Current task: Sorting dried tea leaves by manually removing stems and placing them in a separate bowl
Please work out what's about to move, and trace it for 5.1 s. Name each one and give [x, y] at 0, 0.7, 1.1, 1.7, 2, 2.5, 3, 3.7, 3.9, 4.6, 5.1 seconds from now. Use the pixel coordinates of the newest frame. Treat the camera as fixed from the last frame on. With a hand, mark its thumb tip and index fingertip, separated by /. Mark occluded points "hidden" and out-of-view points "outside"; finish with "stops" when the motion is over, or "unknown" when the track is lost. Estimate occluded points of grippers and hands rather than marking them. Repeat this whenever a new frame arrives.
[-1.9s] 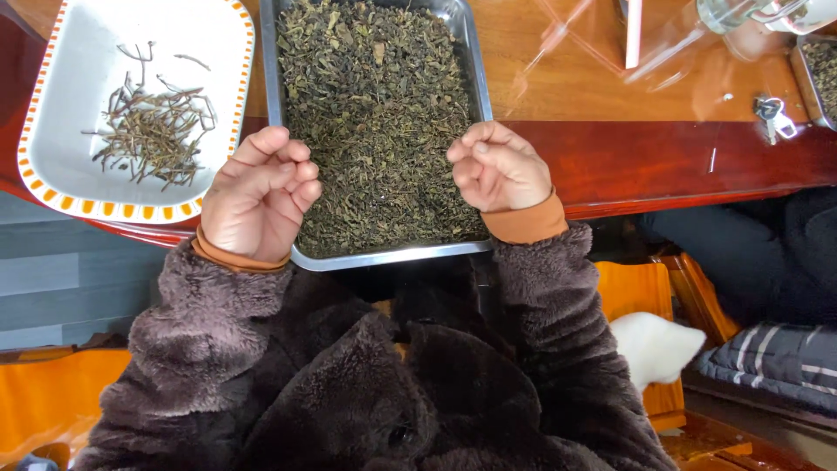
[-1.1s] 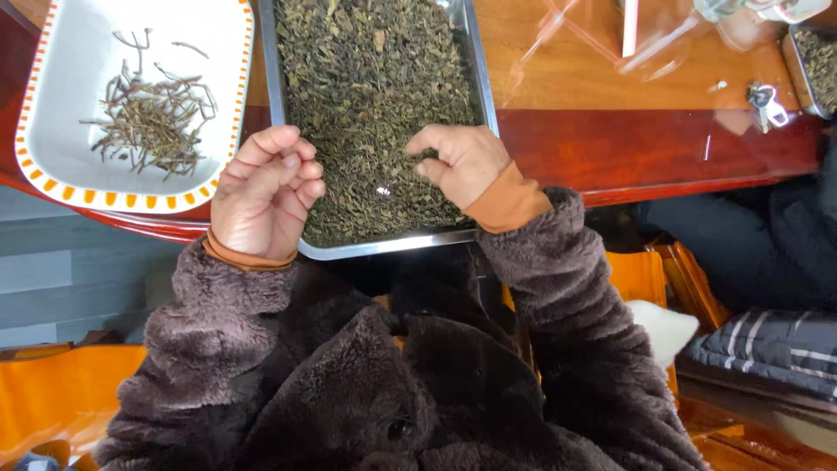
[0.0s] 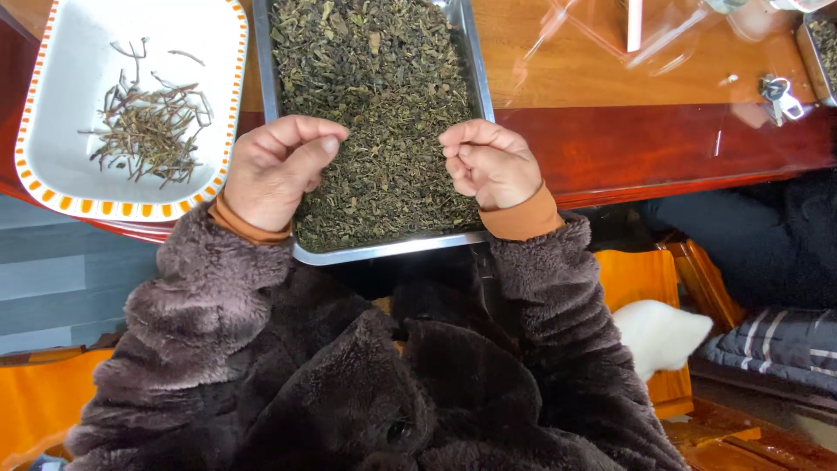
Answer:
left hand: [331, 142]/[336, 128] [356, 147]/[362, 139] [352, 146]/[358, 136] [354, 149]/[360, 138] [349, 130]/[364, 114] [368, 139]/[396, 155] [161, 98]/[201, 69] [340, 146]/[333, 147] [513, 277]/[493, 267] [507, 303]/[524, 299] [307, 177]/[317, 149]
right hand: [461, 153]/[446, 138] [451, 161]/[441, 171] [418, 168]/[421, 166] [441, 148]/[437, 149] [430, 147]/[426, 156] [367, 196]/[371, 198] [474, 148]/[476, 132] [487, 151]/[490, 132] [551, 109]/[558, 93] [527, 64]/[534, 51] [500, 130]/[502, 126]

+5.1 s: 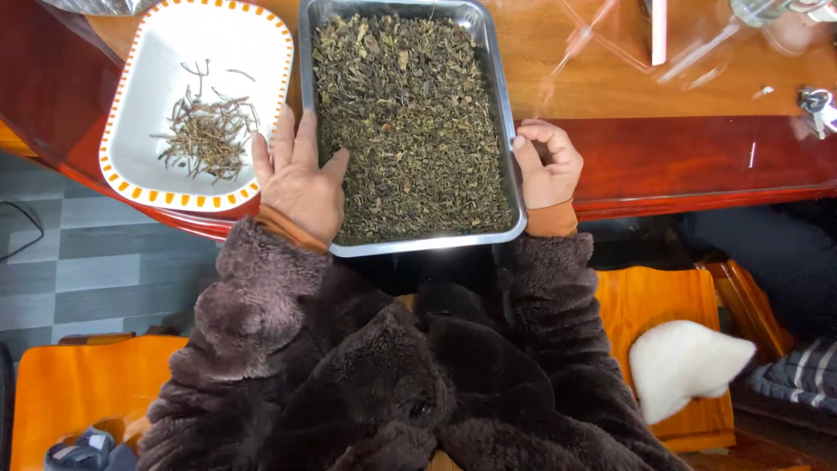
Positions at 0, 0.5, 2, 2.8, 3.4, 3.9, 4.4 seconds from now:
left hand: [338, 178]/[348, 152] [330, 164]/[350, 178] [370, 173]/[378, 169] [390, 172]/[391, 175] [378, 155]/[381, 157] [371, 151]/[386, 139] [373, 148]/[391, 137]
right hand: [519, 136]/[521, 132] [518, 140]/[520, 139] [518, 139]/[517, 139] [518, 141]/[517, 143] [523, 137]/[525, 135] [425, 184]/[424, 180] [461, 159]/[463, 165]

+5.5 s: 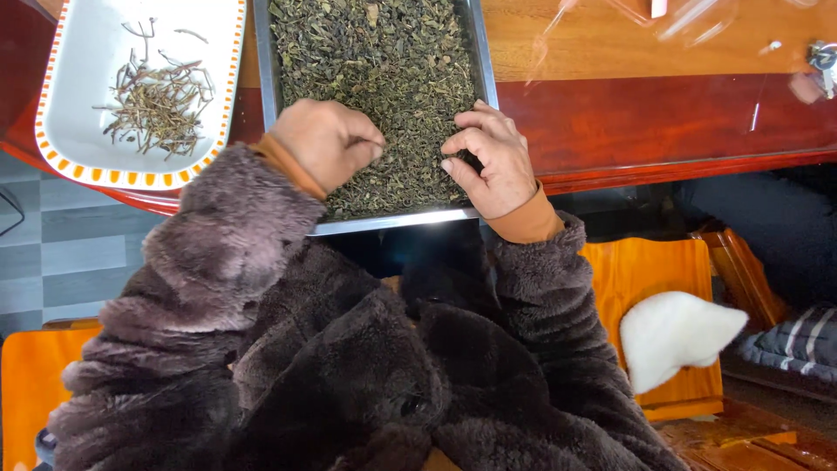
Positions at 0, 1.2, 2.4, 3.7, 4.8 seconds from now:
left hand: [375, 140]/[379, 154] [359, 128]/[360, 118] [195, 82]/[162, 49] [339, 114]/[340, 115] [358, 111]/[360, 113]

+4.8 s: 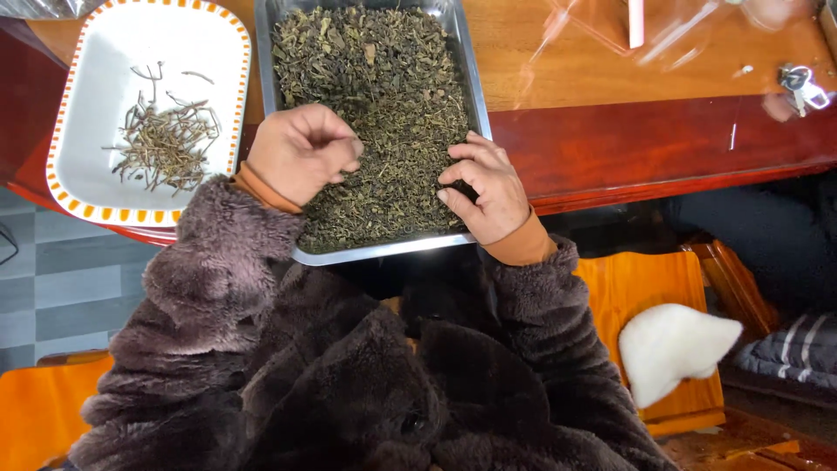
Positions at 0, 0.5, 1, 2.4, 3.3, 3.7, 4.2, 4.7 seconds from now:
left hand: [355, 145]/[357, 147] [337, 127]/[353, 100] [353, 141]/[356, 132] [349, 150]/[346, 144] [380, 161]/[371, 175] [381, 165]/[375, 168] [338, 147]/[344, 153] [206, 129]/[200, 101]
right hand: [440, 191]/[443, 180] [441, 191]/[444, 182] [440, 192]/[443, 180] [438, 192]/[441, 181] [440, 190]/[443, 182] [456, 177]/[460, 165] [662, 257]/[640, 232] [584, 185]/[614, 156]

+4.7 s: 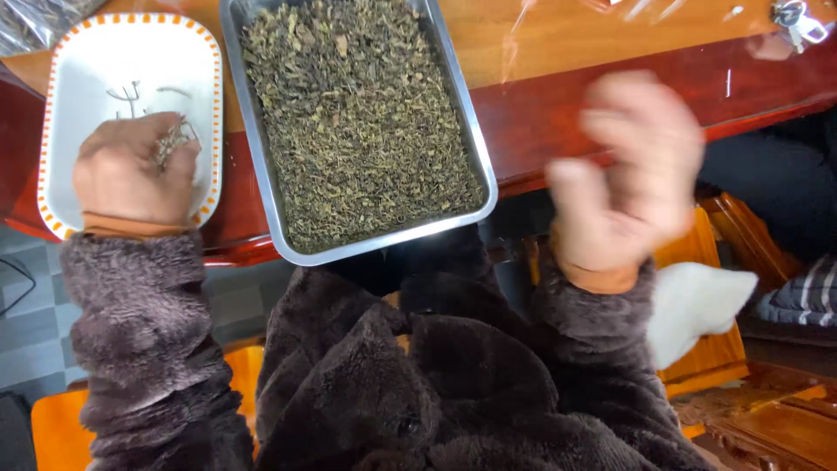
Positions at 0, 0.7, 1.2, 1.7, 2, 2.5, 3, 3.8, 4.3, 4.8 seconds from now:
left hand: [188, 145]/[177, 117] [323, 158]/[322, 147] [331, 172]/[326, 169] [347, 165]/[356, 163] [335, 168]/[338, 163] [317, 140]/[321, 141] [331, 148]/[335, 153] [337, 157]/[334, 157] [344, 150]/[335, 161] [174, 129]/[172, 123]
right hand: [560, 156]/[589, 122] [438, 189]/[439, 177] [434, 190]/[434, 184] [433, 191]/[435, 185] [430, 190]/[432, 185] [429, 190]/[432, 188] [430, 190]/[433, 188] [434, 190]/[436, 190] [443, 191]/[442, 192] [442, 194]/[442, 194]

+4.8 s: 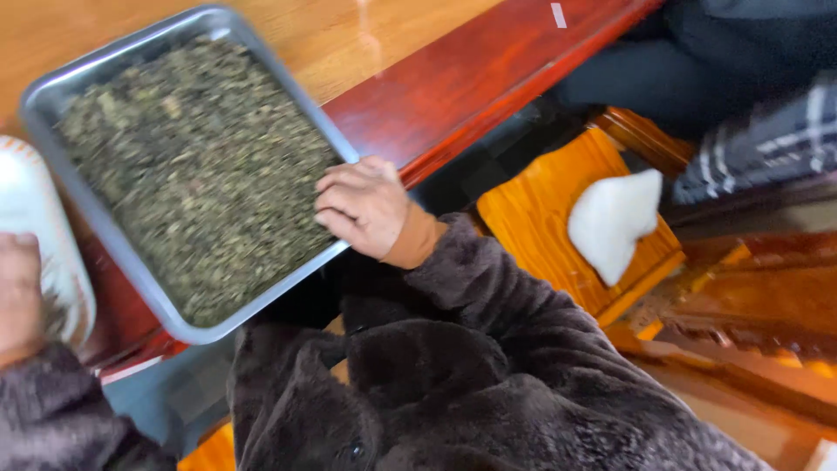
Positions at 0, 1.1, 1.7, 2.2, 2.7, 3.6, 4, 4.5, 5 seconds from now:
left hand: [29, 246]/[24, 240] [198, 305]/[134, 279] [196, 308]/[140, 280] [198, 308]/[145, 280] [195, 310]/[144, 281] [200, 312]/[156, 285] [204, 311]/[155, 284] [221, 315]/[148, 280] [195, 284]/[183, 273]
right hand: [314, 214]/[319, 213] [337, 165]/[323, 168] [321, 189]/[317, 189] [309, 221]/[292, 218] [269, 224]/[274, 225] [266, 220]/[275, 226] [328, 164]/[323, 123] [336, 171]/[328, 123] [316, 143]/[315, 100]

